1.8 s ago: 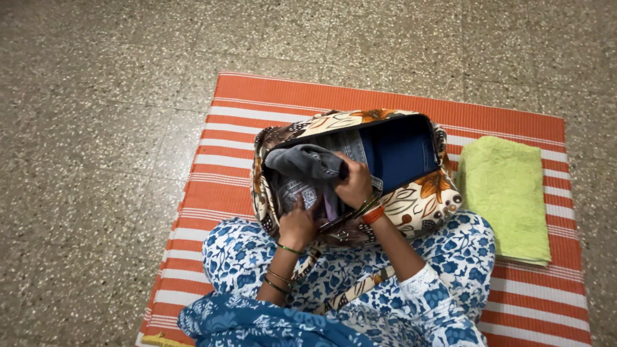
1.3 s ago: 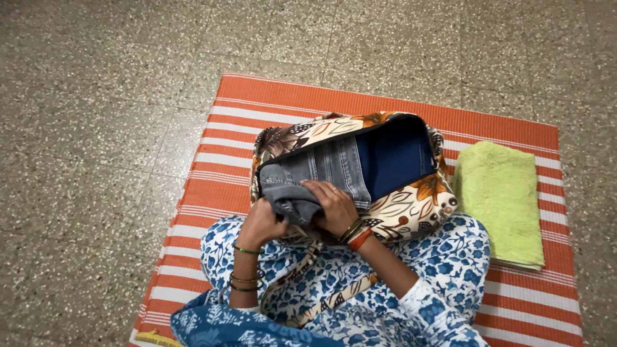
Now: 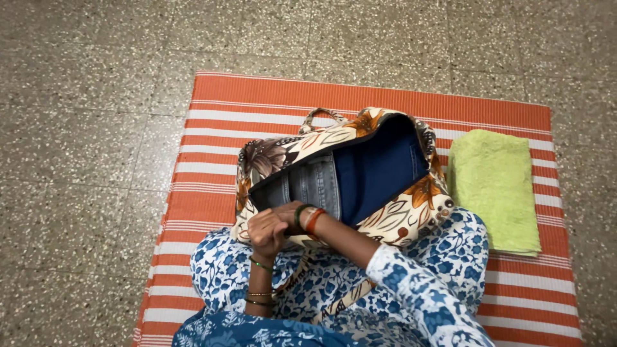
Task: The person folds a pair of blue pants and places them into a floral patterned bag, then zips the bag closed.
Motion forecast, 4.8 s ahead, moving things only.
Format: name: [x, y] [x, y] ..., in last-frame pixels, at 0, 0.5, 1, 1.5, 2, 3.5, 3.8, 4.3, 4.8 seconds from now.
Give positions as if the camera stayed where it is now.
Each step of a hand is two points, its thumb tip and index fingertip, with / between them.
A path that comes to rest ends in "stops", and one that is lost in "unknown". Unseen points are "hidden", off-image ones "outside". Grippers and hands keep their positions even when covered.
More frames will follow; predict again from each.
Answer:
floral patterned bag: [342, 179] [335, 182] [331, 181] [331, 181] [332, 181] [335, 171] [328, 174] [333, 178] [342, 177]
grey jeans: [304, 189] [303, 181] stops
folded blue pants: [378, 172] [378, 172] [378, 172] [383, 159] [372, 168] [364, 169] [376, 156] stops
left hand: [287, 218]/[281, 227] [307, 194]/[298, 190] [335, 181]/[325, 149] [335, 172]/[324, 143] [346, 142]/[348, 132] [381, 134]/[384, 132] [361, 178]/[351, 178] [332, 201]/[327, 193] [311, 192]/[301, 191]
right hand: [269, 230]/[273, 228] [301, 212]/[295, 209] [332, 198]/[338, 151] [338, 170]/[354, 138] [353, 154]/[373, 119] [370, 143]/[377, 141] [378, 183]/[377, 175] [376, 168]/[384, 168] [338, 194]/[347, 185]

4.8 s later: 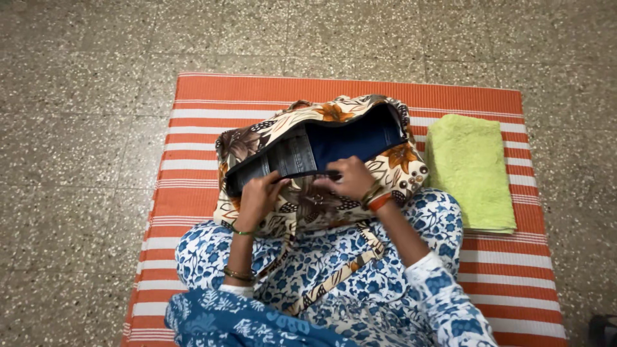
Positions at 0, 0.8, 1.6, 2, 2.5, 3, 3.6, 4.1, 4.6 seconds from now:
folded blue pants: [351, 140] [351, 140] [351, 135] [368, 133] stops
left hand: [289, 181]/[280, 181] [308, 172]/[305, 167] [364, 156]/[368, 160] [349, 160]/[364, 146] [349, 159]/[366, 143] [323, 150]/[319, 127] [316, 158]/[312, 144] [297, 193]/[303, 168] [319, 144]/[312, 127]
right hand: [317, 182]/[327, 175] [349, 170]/[371, 172] [343, 157]/[359, 171] [349, 154]/[355, 164] [343, 153]/[352, 164] [327, 173]/[327, 145] [326, 166]/[329, 153] [333, 189]/[334, 181] [327, 163]/[327, 155]

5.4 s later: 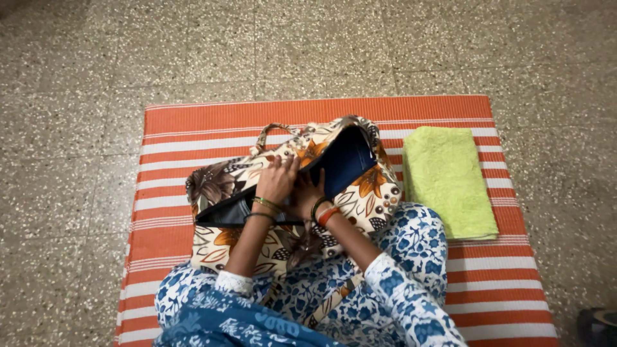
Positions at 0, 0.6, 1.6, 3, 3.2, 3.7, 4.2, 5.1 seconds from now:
floral patterned bag: [294, 197] [288, 190] [296, 203] [293, 199] [292, 198] [296, 200] [293, 204] [309, 201]
left hand: [290, 171]/[295, 155] [328, 148]/[340, 130] [270, 188]/[254, 152] [389, 168]/[390, 155] [387, 165]/[388, 159] [386, 163]/[383, 160] [373, 170]/[365, 170] [215, 228]/[205, 227]
right hand: [280, 211]/[286, 180] [313, 184]/[326, 152] [380, 174]/[391, 175] [394, 158]/[399, 157] [394, 160]/[397, 158] [388, 173]/[388, 163] [391, 171]/[394, 167] [230, 216]/[230, 212]

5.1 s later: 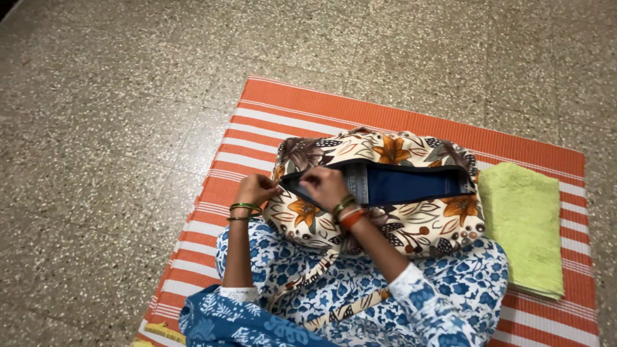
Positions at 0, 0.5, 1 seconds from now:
left hand: [280, 191]/[271, 188] [278, 189]/[262, 175] [282, 183]/[280, 180]
right hand: [302, 183]/[303, 180] [285, 186]/[280, 180] [282, 177]/[275, 173]

